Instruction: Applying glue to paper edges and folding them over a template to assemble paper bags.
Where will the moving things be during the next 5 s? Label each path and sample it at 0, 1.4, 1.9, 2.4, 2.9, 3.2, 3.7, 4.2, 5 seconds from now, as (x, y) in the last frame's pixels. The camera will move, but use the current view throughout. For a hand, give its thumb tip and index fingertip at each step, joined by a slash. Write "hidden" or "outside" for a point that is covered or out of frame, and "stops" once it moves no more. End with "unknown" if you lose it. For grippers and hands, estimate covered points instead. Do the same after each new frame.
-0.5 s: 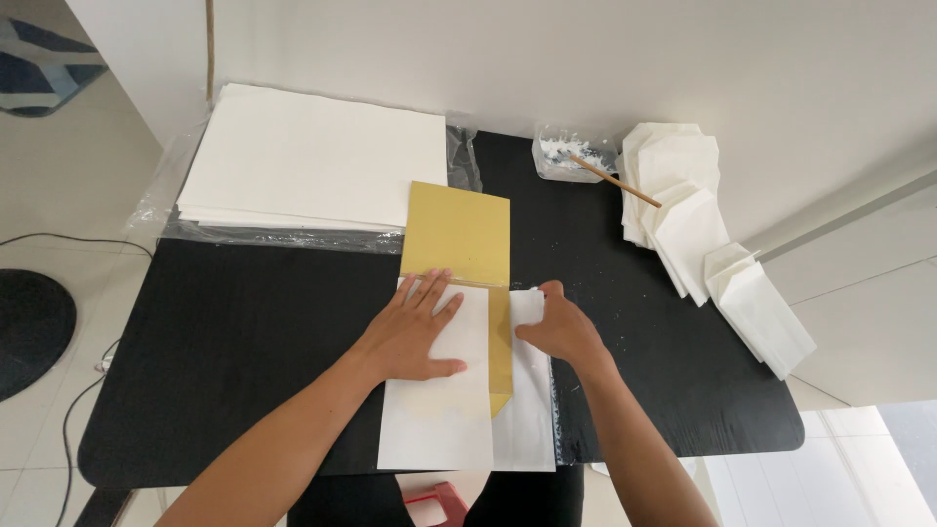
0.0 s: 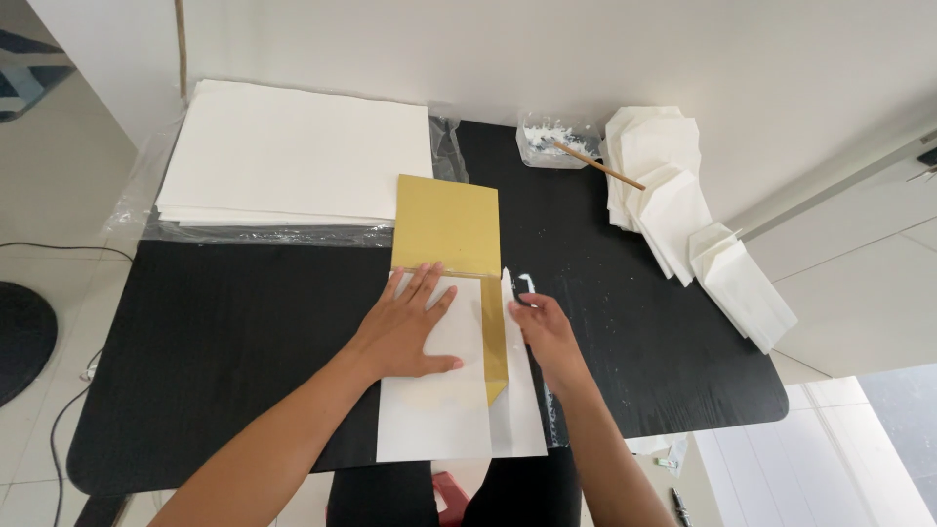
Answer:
left hand: (465, 364)/(455, 294) (470, 382)/(466, 315) (469, 383)/(466, 316) (468, 385)/(461, 310) (489, 395)/(479, 322) (484, 404)/(483, 318) (481, 413)/(485, 317) (484, 400)/(470, 322) (535, 513)/(506, 453)
right hand: (512, 304)/(524, 297) (586, 331)/(524, 301) (580, 326)/(521, 299) (551, 321)/(511, 294) (547, 338)/(500, 301) (511, 403)/(502, 350) (508, 489)/(493, 440) (496, 380)/(477, 351) (481, 329)/(475, 291)

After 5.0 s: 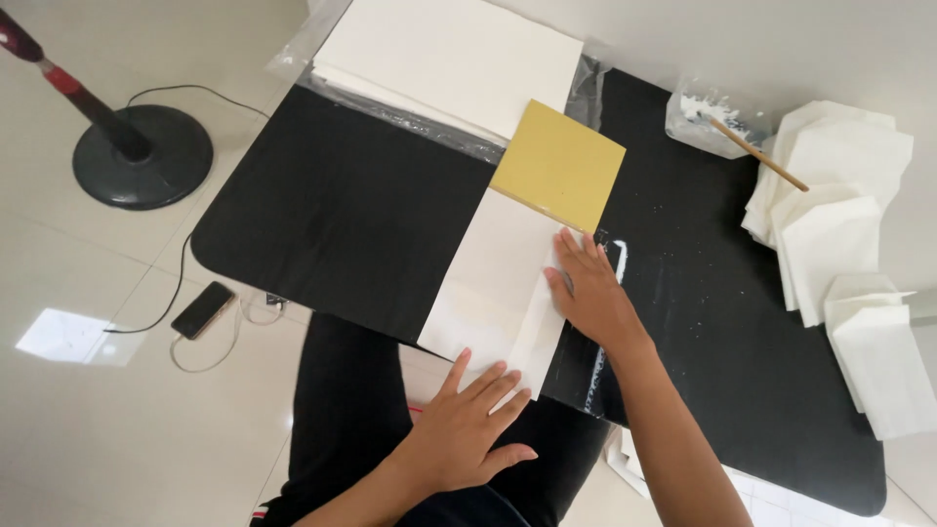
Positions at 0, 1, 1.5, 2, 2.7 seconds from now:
left hand: (535, 454)/(528, 392) (474, 367)/(466, 324) (473, 374)/(467, 324) stops

